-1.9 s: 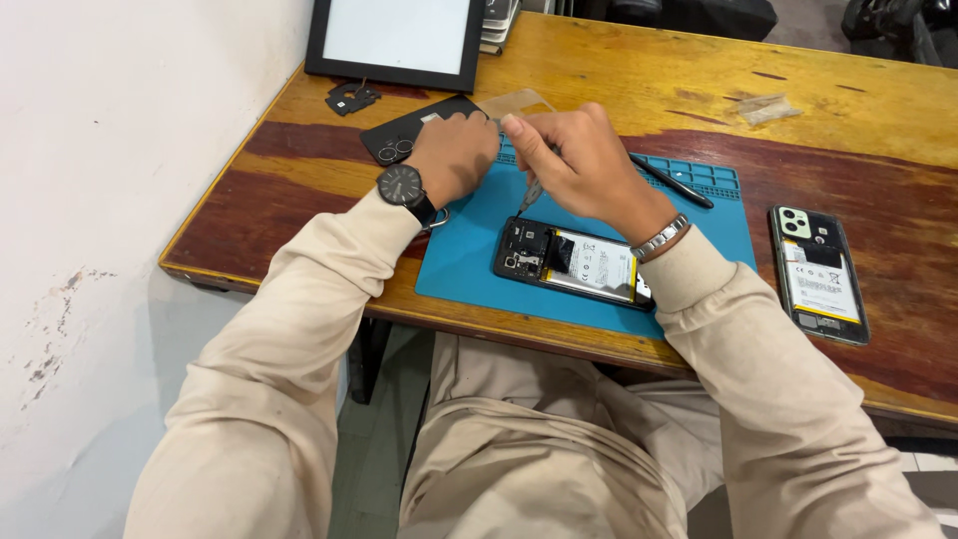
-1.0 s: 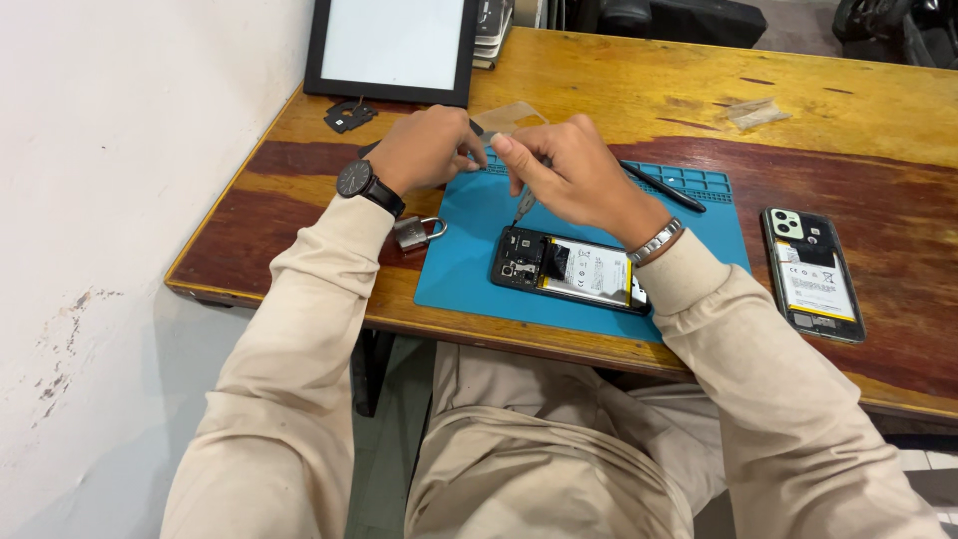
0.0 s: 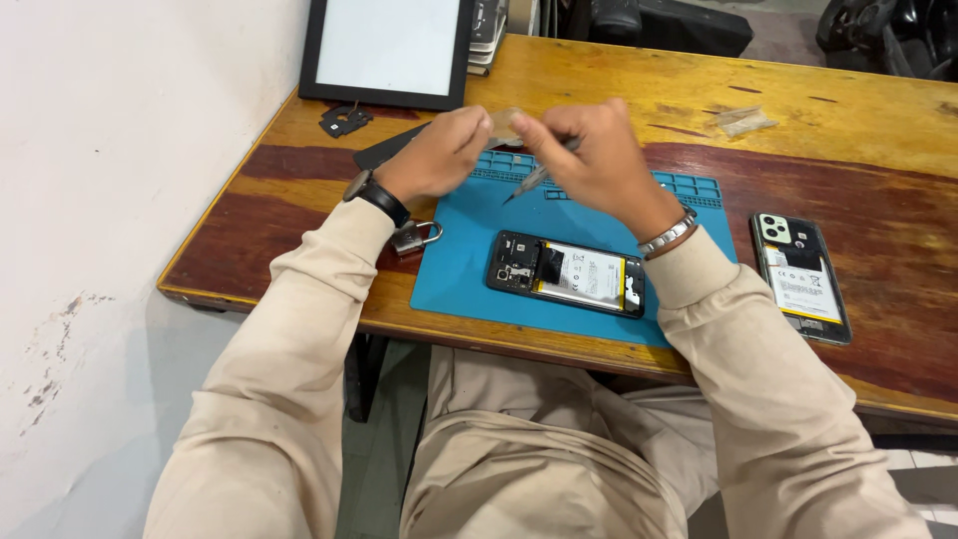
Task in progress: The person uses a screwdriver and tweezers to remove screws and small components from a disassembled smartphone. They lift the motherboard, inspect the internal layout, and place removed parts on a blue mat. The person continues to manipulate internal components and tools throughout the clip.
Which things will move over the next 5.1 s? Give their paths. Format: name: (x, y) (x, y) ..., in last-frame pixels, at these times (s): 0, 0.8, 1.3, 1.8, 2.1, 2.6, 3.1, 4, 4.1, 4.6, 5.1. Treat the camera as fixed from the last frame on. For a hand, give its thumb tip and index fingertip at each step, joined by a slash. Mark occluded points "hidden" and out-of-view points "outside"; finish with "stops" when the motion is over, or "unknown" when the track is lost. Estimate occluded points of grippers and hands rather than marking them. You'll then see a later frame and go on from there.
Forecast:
grey precision screwdriver: (539, 174) (575, 128) (570, 132) (572, 132) (571, 133) (571, 135) (545, 188) (522, 233) (522, 233) (516, 240) (489, 237)
left hand: (488, 123)/(474, 142) (519, 118)/(514, 152) (526, 126)/(516, 157) (526, 127)/(517, 159) (526, 127)/(516, 160) (526, 125)/(517, 159) (494, 191)/(493, 230) (496, 229)/(476, 262) (494, 230)/(482, 263) (475, 219)/(485, 222) (454, 126)/(459, 142)
right hand: (518, 123)/(542, 157) (589, 73)/(593, 113) (584, 75)/(587, 117) (586, 74)/(591, 115) (584, 76)/(589, 115) (586, 74)/(589, 112) (532, 118)/(535, 165) (495, 183)/(512, 202) (493, 189)/(511, 198) (487, 188)/(479, 201) (481, 178)/(427, 143)

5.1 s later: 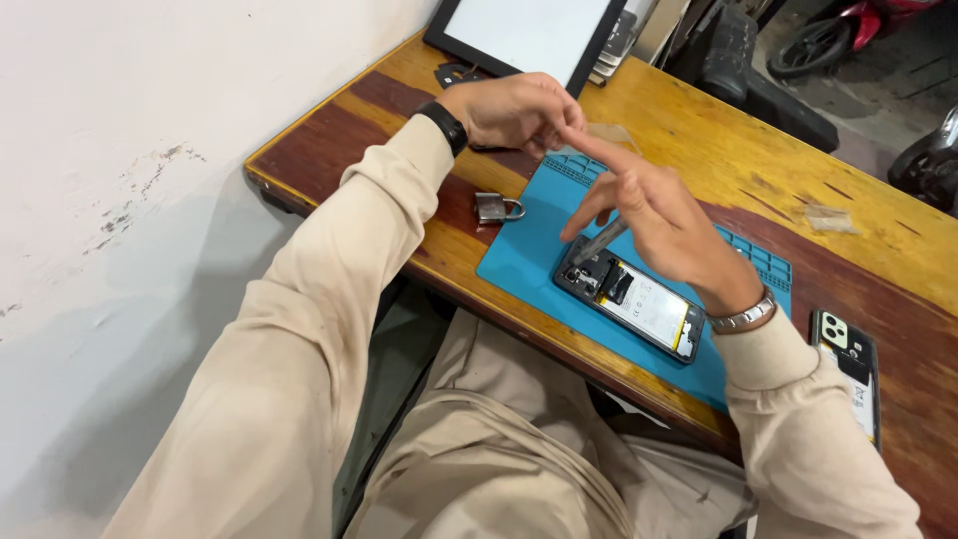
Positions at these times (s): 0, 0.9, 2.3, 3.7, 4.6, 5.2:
grey precision screwdriver: (603, 238) (599, 241) (627, 231) (609, 238) (663, 207) (668, 208)
metal padlock: (497, 208) (497, 208) (499, 195) hidden hidden (539, 196)
left hand: (572, 122)/(571, 139) (580, 156)/(591, 160) (475, 218)/(471, 206) (625, 176)/(623, 163) (605, 217)/(579, 223) (588, 263)/(561, 251)
right hand: (625, 179)/(565, 130) (580, 201)/(560, 209) (598, 210)/(594, 225) (596, 178)/(599, 194) (700, 118)/(666, 179) (703, 114)/(672, 172)

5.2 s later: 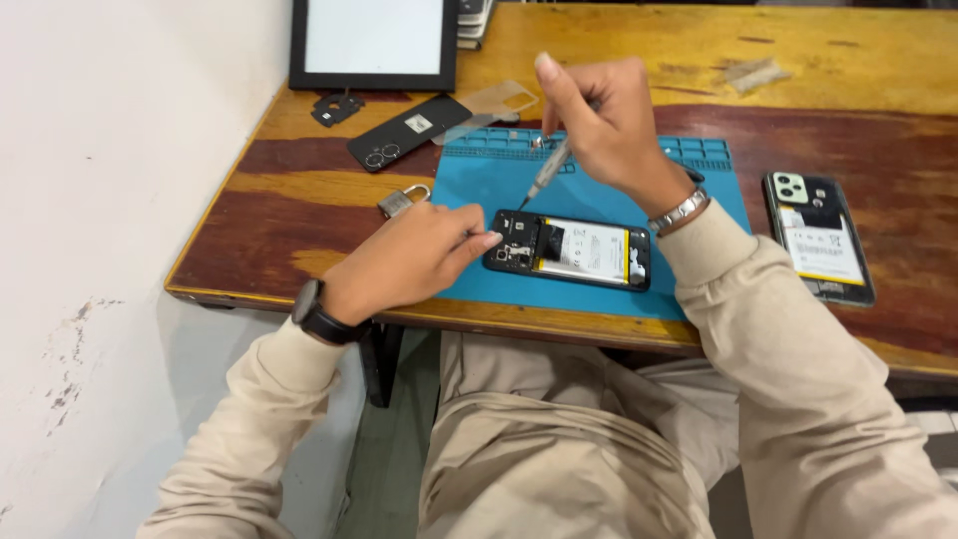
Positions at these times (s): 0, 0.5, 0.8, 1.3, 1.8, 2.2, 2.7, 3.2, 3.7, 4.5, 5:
grey precision screwdriver: (554, 162) (558, 153) (564, 144) (586, 128) (602, 97) (599, 84) (593, 88) (594, 93) (598, 99) (603, 103) (606, 108)
left hand: (499, 241)/(473, 239) (508, 269)/(484, 261) (542, 301)/(515, 293) (537, 166)/(527, 179) (520, 82)/(528, 106) (527, 88)/(534, 120) (532, 92)/(541, 126) (536, 91)/(541, 132) (539, 97)/(546, 139) (545, 103)/(549, 145) (554, 119)/(555, 144)
right hand: (543, 62)/(548, 125) (542, 61)/(554, 121) (559, 45)/(564, 110) (605, 43)/(589, 86) (654, 47)/(665, 75) (658, 32)/(655, 75) (643, 24)/(626, 60) outside/(624, 53) (637, 12)/(627, 65) stops

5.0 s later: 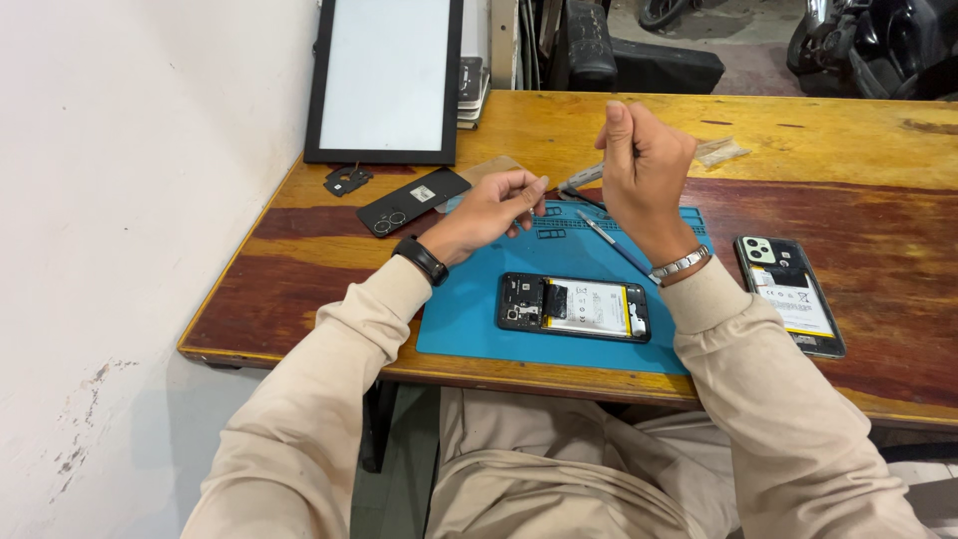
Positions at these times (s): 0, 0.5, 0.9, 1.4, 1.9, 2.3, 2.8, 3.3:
grey precision screwdriver: (588, 175) (567, 214) (547, 237) (524, 260) (519, 266) (518, 269) stops
left hand: (542, 183)/(544, 204) (531, 227)/(528, 261) (521, 255)/(516, 287) (499, 281)/(494, 294) (491, 296)/(497, 296) (490, 198)/(487, 198) (488, 220)/(477, 202) (493, 219)/(478, 208)
right hand: (611, 101)/(606, 143) (556, 133)/(567, 176) (522, 165)/(534, 204) (500, 190)/(513, 218) (489, 207)/(516, 226) (491, 219)/(502, 255) (490, 223)/(495, 257) (488, 250)/(496, 245)

